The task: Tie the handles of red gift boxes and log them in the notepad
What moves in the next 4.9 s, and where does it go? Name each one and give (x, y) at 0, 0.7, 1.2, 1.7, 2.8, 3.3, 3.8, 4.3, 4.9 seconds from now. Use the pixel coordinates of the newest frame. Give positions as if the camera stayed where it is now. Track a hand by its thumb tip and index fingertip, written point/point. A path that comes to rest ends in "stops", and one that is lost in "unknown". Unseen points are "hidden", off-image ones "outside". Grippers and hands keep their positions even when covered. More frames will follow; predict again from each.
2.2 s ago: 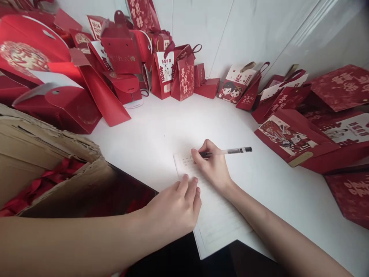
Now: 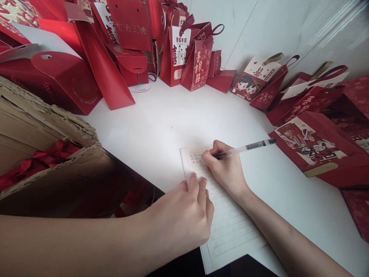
clear pen with black cap: (242, 149) (260, 142) (291, 191) stops
red illustrated gift box with gold handle: (314, 148) (314, 148) (314, 148) (311, 140) (223, 170) (233, 172) (237, 170) (230, 168) (229, 167)
left hand: (194, 215)/(206, 198) (193, 209)/(205, 196) (188, 202)/(198, 182) unknown
right hand: (206, 154)/(218, 161) (219, 140)/(230, 150) (292, 131)/(288, 112) (341, 159)/(343, 146) (255, 134)/(235, 117) (297, 146)/(296, 165) (299, 100)/(283, 88) (267, 126)/(271, 149) (261, 129)/(258, 150)

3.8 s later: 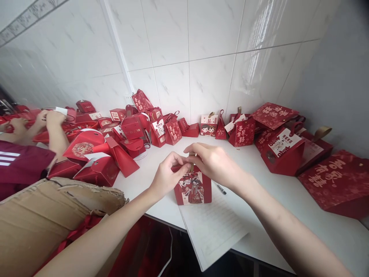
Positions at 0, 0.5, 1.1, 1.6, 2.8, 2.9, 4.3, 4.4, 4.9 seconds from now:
left hand: (188, 166)/(183, 168) (187, 170)/(195, 158) (186, 170)/(194, 156) (186, 170)/(194, 156) (187, 168)/(184, 157) (187, 168)/(184, 158) (192, 167)/(192, 168) stops
right hand: (190, 157)/(187, 154) (194, 164)/(202, 172) (194, 165)/(198, 174) (198, 167)/(203, 173) (196, 168)/(194, 172) (196, 169)/(194, 172) (190, 158)/(192, 161) stops

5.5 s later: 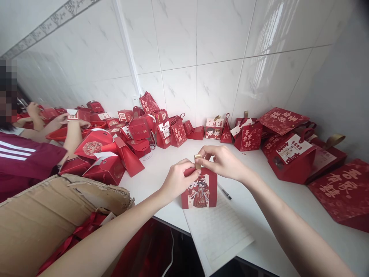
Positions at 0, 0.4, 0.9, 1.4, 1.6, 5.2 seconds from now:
clear pen with black cap: (224, 192) (224, 192) (224, 192) (224, 192) (224, 192) (217, 179)
left hand: (199, 170)/(198, 175) (199, 171)/(197, 175) (198, 173)/(197, 164) (196, 171)/(195, 174) (193, 176)/(193, 166) (133, 222)/(142, 217)
right hand: (199, 160)/(201, 164) (197, 157)/(200, 160) (197, 159)/(199, 159) (198, 162)/(200, 163) (200, 176)/(202, 175) (218, 178)/(213, 173)

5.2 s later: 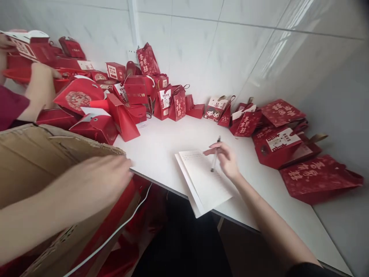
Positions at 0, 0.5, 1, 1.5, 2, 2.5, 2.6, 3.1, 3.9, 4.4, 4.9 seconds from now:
clear pen with black cap: (216, 155) (211, 152) (205, 147) (204, 148) (206, 144) (221, 149) (221, 158) stops
red and white cartoon couple gift box with red handle: (242, 115) (242, 115) (242, 115) (242, 115) (242, 115) (242, 115) (242, 115) (240, 117) (225, 107) (190, 163) (196, 163)
left hand: (136, 180)/(141, 177) (181, 194)/(191, 179) (183, 198)/(193, 183) (183, 197)/(193, 182) (184, 196)/(194, 183) (178, 195)/(191, 179) (177, 193)/(191, 178) (181, 186)/(191, 178) (186, 189)/(191, 181) (189, 147)/(187, 147) (192, 147)/(191, 142)
right hand: (217, 153)/(212, 149) (195, 146)/(196, 151) (191, 155)/(199, 160) (192, 156)/(199, 160) (196, 149)/(203, 156) (217, 145)/(210, 141) (222, 140)/(215, 134) (243, 115)/(234, 112) (247, 90)/(239, 91) (195, 140)/(194, 129) (199, 135)/(200, 129)

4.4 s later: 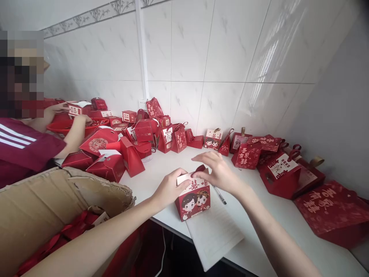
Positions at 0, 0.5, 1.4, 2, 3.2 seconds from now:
left hand: (190, 180)/(188, 179) (193, 180)/(191, 174) (193, 181)/(201, 171) stops
right hand: (194, 173)/(192, 162) (196, 168)/(198, 163) (201, 175)/(202, 181) (202, 178)/(199, 180) (200, 179)/(200, 183)

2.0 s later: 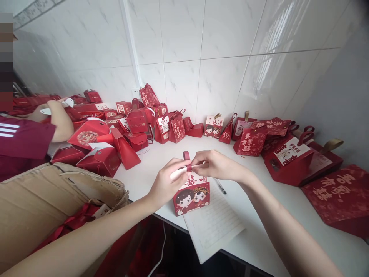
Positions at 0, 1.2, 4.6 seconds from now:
red and white cartoon couple gift box with red handle: (191, 192) (191, 194) outside
left hand: (189, 173)/(193, 162) (188, 171)/(194, 163) outside

